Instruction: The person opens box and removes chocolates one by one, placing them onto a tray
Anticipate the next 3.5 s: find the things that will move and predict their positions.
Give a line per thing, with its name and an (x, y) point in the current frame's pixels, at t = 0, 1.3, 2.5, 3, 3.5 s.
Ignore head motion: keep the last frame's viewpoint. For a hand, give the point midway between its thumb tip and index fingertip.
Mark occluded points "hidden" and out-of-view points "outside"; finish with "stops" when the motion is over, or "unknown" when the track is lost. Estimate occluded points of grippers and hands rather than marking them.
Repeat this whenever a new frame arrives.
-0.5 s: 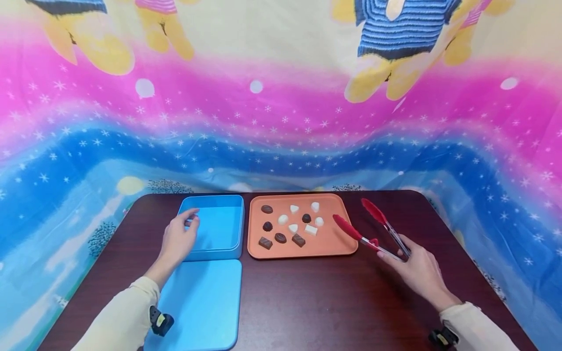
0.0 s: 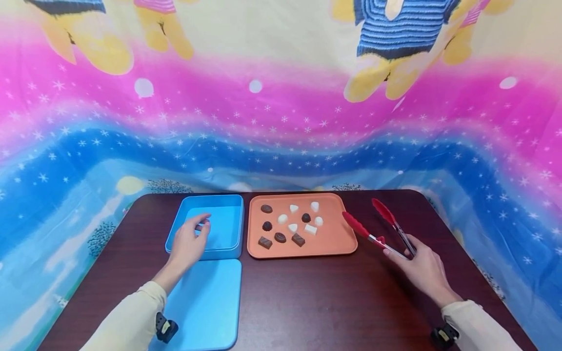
left hand: (210, 218) (227, 228) (225, 229) (226, 230) (229, 234)
right hand: (396, 245) (408, 248) (404, 258) (409, 250) (405, 239)

